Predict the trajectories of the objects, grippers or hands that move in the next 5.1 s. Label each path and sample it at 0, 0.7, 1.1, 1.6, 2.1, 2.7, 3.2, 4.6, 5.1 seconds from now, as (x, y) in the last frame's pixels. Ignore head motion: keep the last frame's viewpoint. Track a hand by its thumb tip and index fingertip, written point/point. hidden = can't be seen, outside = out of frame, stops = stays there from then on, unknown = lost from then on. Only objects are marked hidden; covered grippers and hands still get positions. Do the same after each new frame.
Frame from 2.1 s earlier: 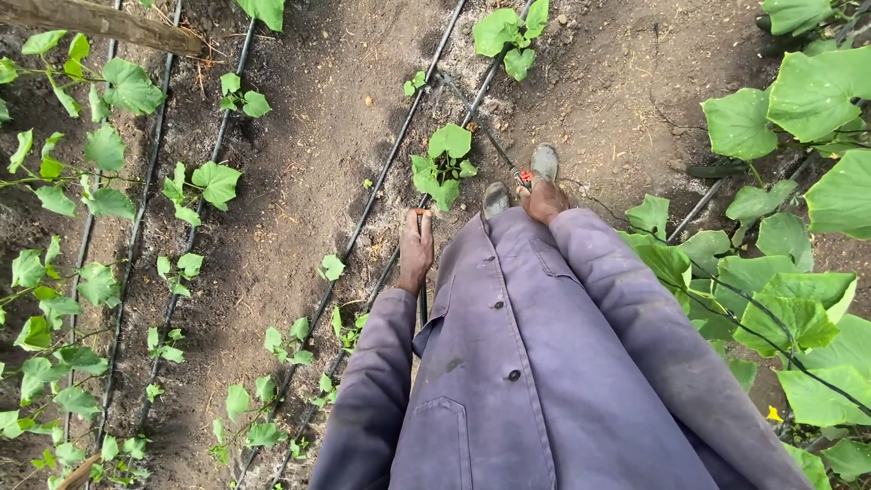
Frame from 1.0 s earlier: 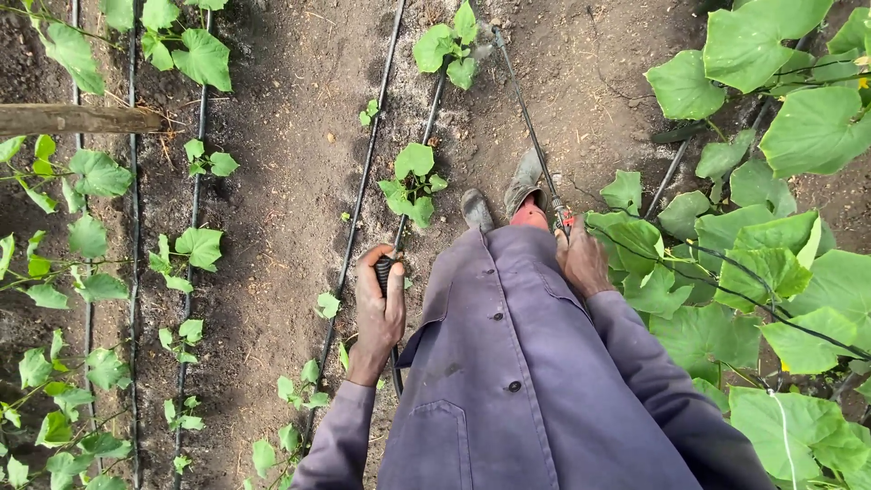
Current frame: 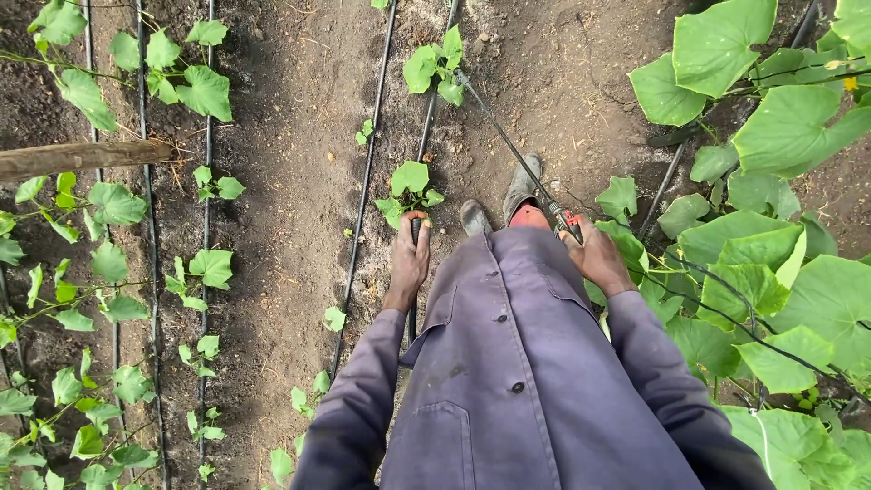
black spray wand with red trigger: (523, 161) (529, 94) (518, 23) outside outside outside outside outside outside
black sprayer pump handle: (415, 233) (472, 155) (462, 111) outside outside outside outside outside outside
left hand: (424, 226)/(425, 216) (482, 141)/(483, 139) (472, 98)/(474, 95) outside outside outside outside outside outside
right hand: (567, 234)/(578, 215) (569, 139)/(567, 130) (565, 80)/(569, 66) outside outside outside outside outside outside

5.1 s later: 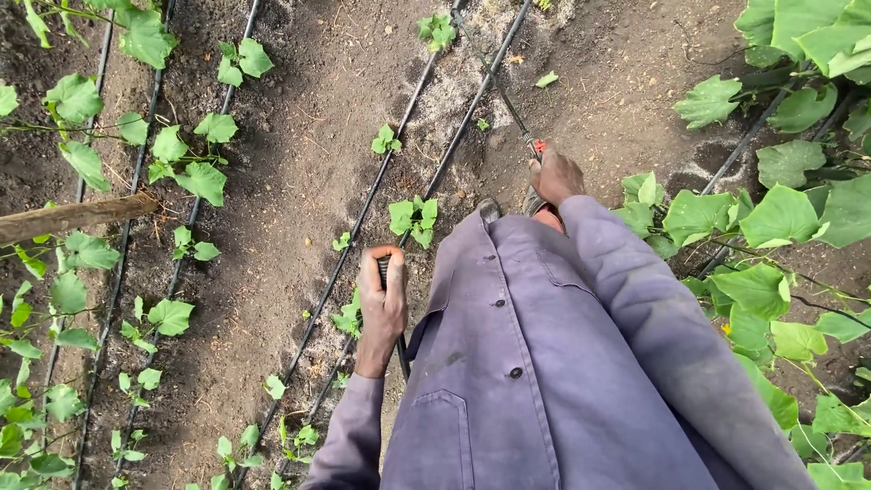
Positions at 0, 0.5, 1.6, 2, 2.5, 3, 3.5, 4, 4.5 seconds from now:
black spray wand with red trigger: (512, 109) (484, 97) (508, 100) (506, 106) (506, 105) (504, 102) (567, 107) (595, 85) (607, 66)
black sprayer pump handle: (384, 272) (413, 223) (421, 207) (422, 210) (411, 212) (391, 230) (421, 194) (447, 173) (471, 133)
left hand: (393, 258)/(402, 255) (417, 215)/(412, 200) (433, 199)/(434, 194) (427, 201)/(431, 199) (425, 203)/(426, 204) (402, 216)/(409, 220) (432, 184)/(430, 180) (456, 163)/(457, 163) (487, 124)/(484, 131)
right hand: (531, 166)/(543, 154) (529, 160)/(534, 150) (532, 162)/(542, 149) (525, 170)/(535, 161) (527, 167)/(536, 153) (525, 162)/(533, 155) (566, 165)/(581, 158) (588, 150)/(599, 145) (605, 130)/(614, 128)

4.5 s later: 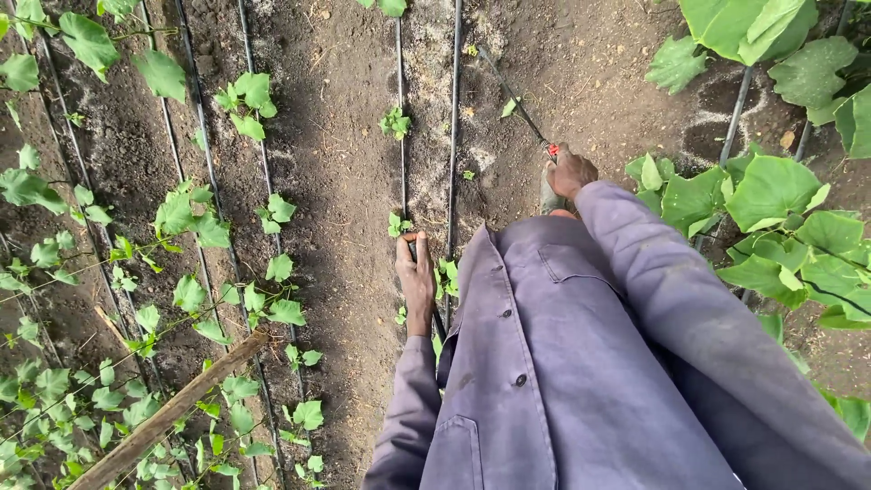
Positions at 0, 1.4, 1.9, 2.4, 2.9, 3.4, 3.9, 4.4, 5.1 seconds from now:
black spray wand with red trigger: (523, 112) (525, 80) outside outside outside outside outside outside outside
black sprayer pump handle: (412, 250) (407, 155) (343, 157) (397, 143) (368, 91) (426, 25) outside outside outside
left hand: (421, 238)/(424, 241) (413, 146)/(412, 137) (352, 139)/(357, 138) (403, 136)/(393, 123) (374, 71)/(383, 77) (433, 10)/(434, 6) outside outside outside
right hand: (548, 167)/(560, 157) (558, 124)/(573, 114) (499, 59)/(509, 52) (491, 39)/(499, 37) (497, 2)/(514, 19) outside outside outside outside

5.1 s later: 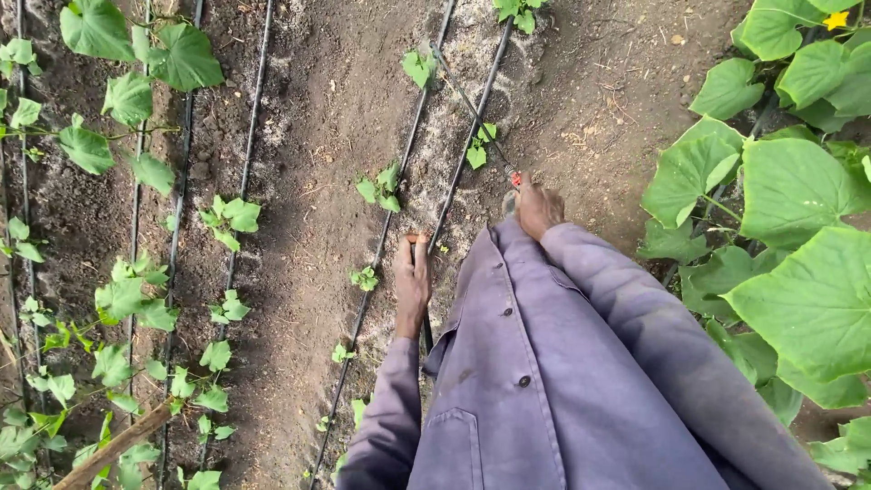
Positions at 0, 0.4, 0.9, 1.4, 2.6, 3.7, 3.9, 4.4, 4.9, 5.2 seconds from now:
black spray wand with red trigger: (485, 129) (465, 117) (483, 109) (488, 113) (546, 101) (602, 83) (601, 73) (657, 58) outside outside
black sprayer pump handle: (412, 253) (417, 246) (426, 233) (408, 228) (440, 210) (484, 172) (498, 163) (520, 117) (546, 31) outside
left hand: (421, 242)/(427, 249) (421, 233)/(432, 238) (430, 217)/(436, 225) (413, 216)/(427, 224) (445, 197)/(449, 199) (497, 170)/(497, 162) (509, 154)/(509, 153) (539, 108)/(534, 112) (560, 14)/(567, 30) outside
right hand: (512, 193)/(517, 190) (508, 141)/(513, 176) (518, 161)/(528, 142) (523, 159)/(534, 155) (575, 151)/(585, 145) (618, 172)/(628, 167) (621, 155)/(629, 152) (689, 115)/(687, 115) outside outside

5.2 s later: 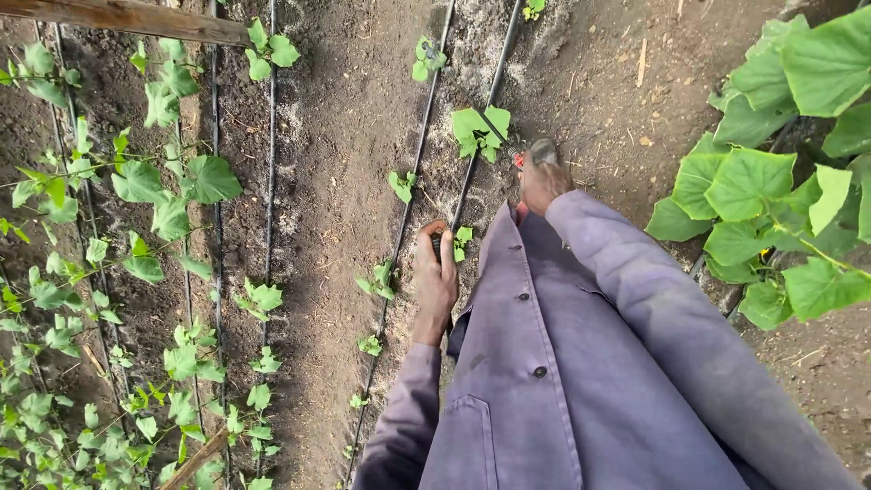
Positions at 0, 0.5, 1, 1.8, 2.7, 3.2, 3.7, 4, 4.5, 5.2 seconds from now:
black spray wand with red trigger: (487, 122) (499, 80) (511, 80) (513, 78) (589, 76) (585, 76) (594, 63) (606, 57) (623, 53) outside
black sprayer pump handle: (437, 246) (442, 191) (421, 181) (458, 155) (458, 134) (439, 143) (462, 134) (474, 120) (510, 100) (469, 15)
left hand: (445, 234)/(448, 228) (451, 179)/(455, 181) (430, 162)/(442, 168) (468, 138)/(472, 149) (471, 119)/(479, 133) (447, 130)/(459, 139) (474, 118)/(476, 132) (486, 105)/(486, 120) (522, 83)/(524, 100) outside/(493, 0)
right hand: (518, 180)/(527, 167) (537, 132)/(549, 116) (549, 123)/(557, 121) (550, 125)/(560, 114) (600, 135)/(614, 126) (603, 137)/(619, 124) (608, 115)/(626, 109) (624, 105)/(635, 102) (658, 87)/(666, 88) outside

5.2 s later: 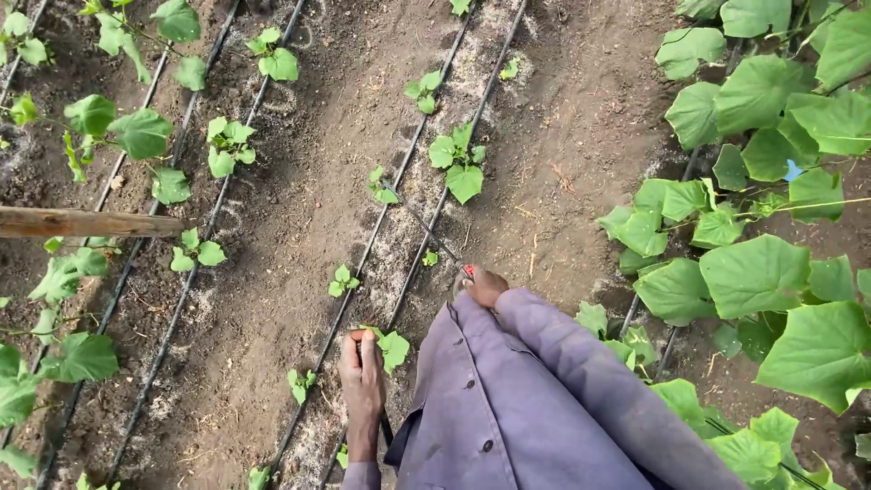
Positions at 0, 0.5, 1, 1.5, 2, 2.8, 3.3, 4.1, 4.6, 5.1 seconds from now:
black spray wand with red trigger: (437, 240) (435, 211) (437, 194) (445, 210) (444, 212) (508, 195) (511, 195) (549, 198) (549, 181) (535, 99)
black sprayer pump handle: (359, 354) (371, 297) (407, 258) (397, 255) (367, 260) (405, 247) (407, 225) (457, 207) (461, 195) (490, 113)
left hand: (366, 338)/(378, 341) (378, 284)/(372, 274) (412, 251)/(414, 248) (401, 249)/(406, 245) (377, 248)/(381, 246) (410, 239)/(413, 238) (418, 218)/(419, 221) (469, 198)/(470, 199) (471, 192)/(477, 194) (497, 104)/(483, 92)
right hand: (464, 284)/(472, 275) (468, 259)/(479, 255) (474, 239)/(481, 228) (473, 246)/(484, 242) (470, 251)/(481, 246) (528, 261)/(540, 251) (529, 267)/(540, 261) (575, 247)/(581, 247) (576, 213)/(578, 215) (572, 140)/(571, 139)

